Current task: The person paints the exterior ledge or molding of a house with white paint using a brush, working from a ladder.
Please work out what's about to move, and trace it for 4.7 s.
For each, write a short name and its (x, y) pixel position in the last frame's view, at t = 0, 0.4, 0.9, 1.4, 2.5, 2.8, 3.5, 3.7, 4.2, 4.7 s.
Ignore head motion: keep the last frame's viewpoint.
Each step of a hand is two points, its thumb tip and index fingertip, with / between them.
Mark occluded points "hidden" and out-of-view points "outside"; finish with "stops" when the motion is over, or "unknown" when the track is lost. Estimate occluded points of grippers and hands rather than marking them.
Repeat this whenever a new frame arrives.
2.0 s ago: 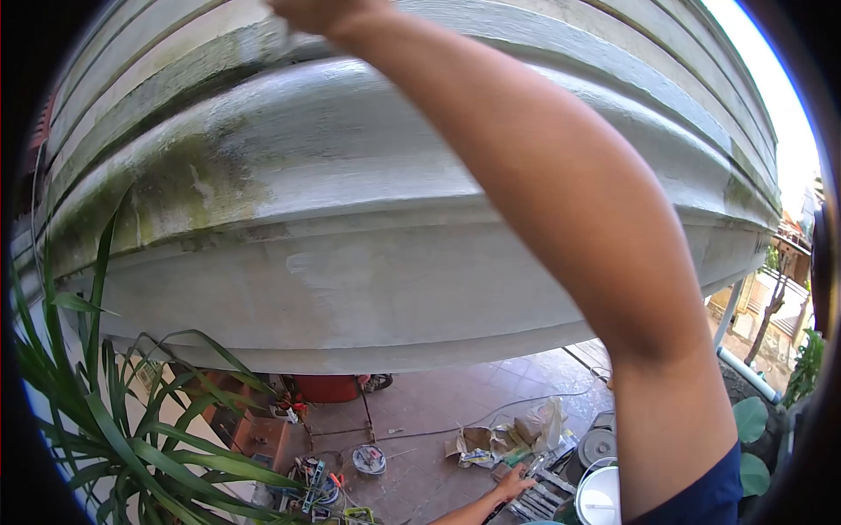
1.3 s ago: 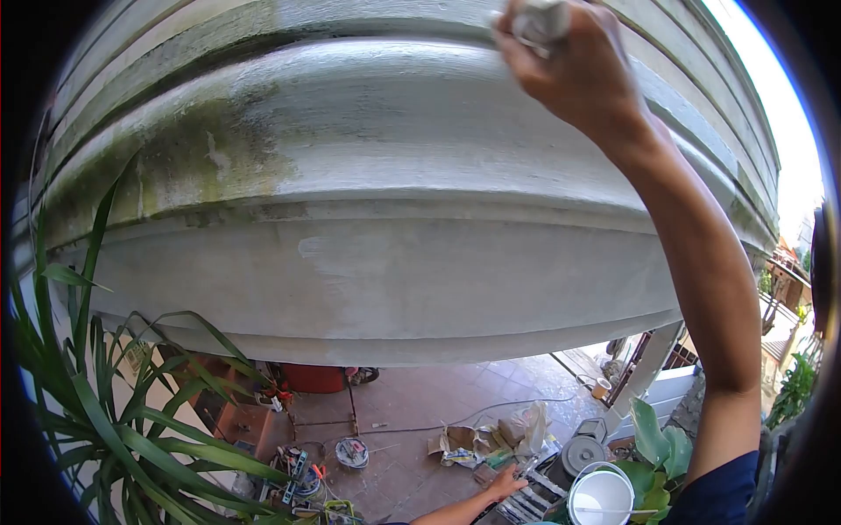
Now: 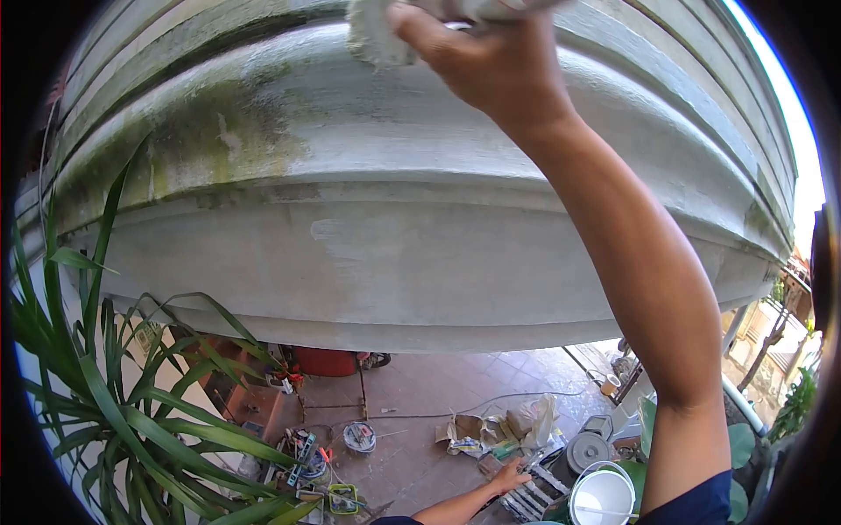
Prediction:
white paintbrush: (427, 16) (697, 164) (221, 132) (708, 217) (667, 250) (521, 364) (635, 516) outside (634, 520) (701, 353)
left hand: (528, 476)/(522, 462) (532, 478)/(524, 464) (528, 477)/(525, 463) (530, 478)/(523, 461) (524, 476)/(519, 470) (524, 477)/(524, 470) (517, 479)/(524, 471) stops
right hand: (417, 6)/(425, 4) (687, 150)/(686, 135) (229, 137)/(229, 132) (704, 203)/(706, 193) (658, 245)/(664, 233) (513, 383)/(517, 366) (635, 515)/(639, 514) outside (634, 524)/outside (696, 352)/(701, 349)

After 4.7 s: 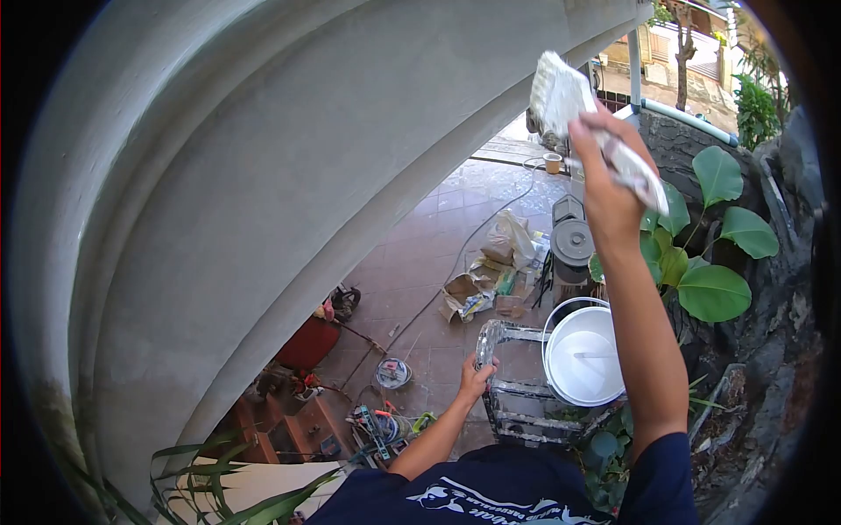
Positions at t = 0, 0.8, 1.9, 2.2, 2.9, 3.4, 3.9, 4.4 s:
white paintbrush: (589, 125) (432, 72) (558, 78) (352, 279) (360, 161) (412, 81) (163, 393) (457, 186)
left hand: (492, 367)/(494, 362) (492, 366)/(493, 358) (492, 368)/(492, 358) (492, 368)/(492, 360) (493, 366)/(491, 358) (494, 366)/(491, 356) (493, 360)/(489, 345) (494, 365)/(489, 353)
right hand: (576, 128)/(583, 117) (419, 82)/(422, 68) (548, 87)/(547, 82) (361, 300)/(355, 289) (352, 168)/(347, 158) (406, 87)/(406, 78) (172, 411)/(172, 402) (449, 192)/(453, 192)

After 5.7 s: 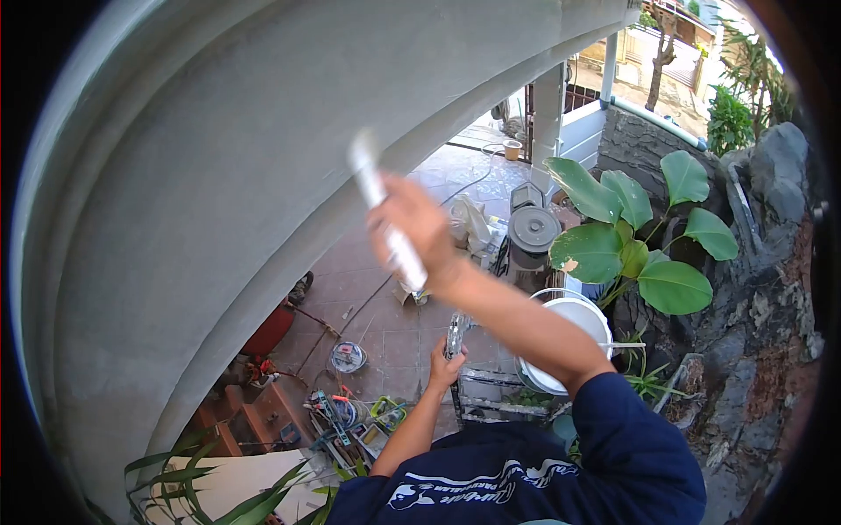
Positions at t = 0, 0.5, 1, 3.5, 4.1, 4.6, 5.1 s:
white paintbrush: (384, 210) (484, 333) (593, 349) (562, 343) (563, 350) (575, 349) (596, 347)
right hand: (375, 229)/(377, 218) (475, 353)/(482, 351) (588, 355)/(591, 348) (565, 359)/(569, 350) (572, 356)/(577, 352) (585, 357)/(591, 358) (594, 343)/(597, 343)

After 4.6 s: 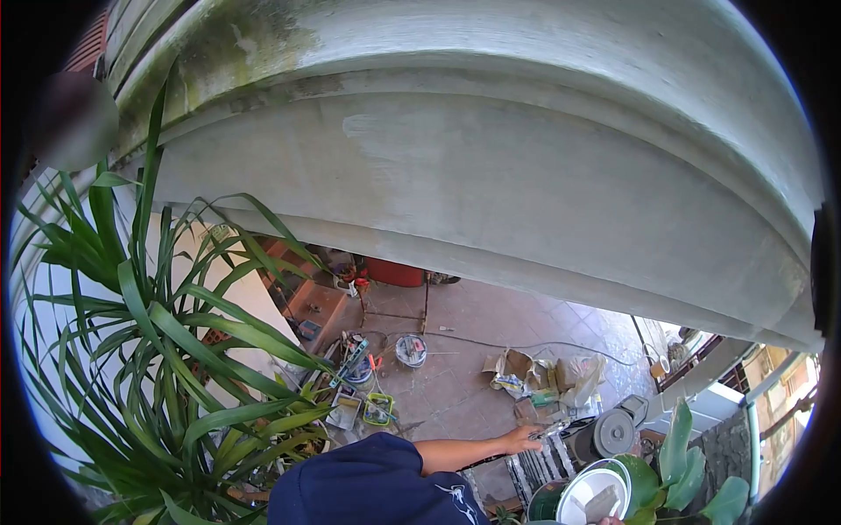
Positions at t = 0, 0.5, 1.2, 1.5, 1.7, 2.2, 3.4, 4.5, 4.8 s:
white paintbrush: (603, 511) (617, 520) (596, 490) (599, 495) (602, 499) (611, 509) (698, 397) outside (219, 22)
right hand: (603, 520)/outside (619, 516)/(619, 519) (590, 488)/(595, 486) (594, 489)/(597, 490) (603, 494)/(606, 496) (618, 509)/(619, 511) (687, 431)/(717, 426) outside (216, 42)/(205, 28)

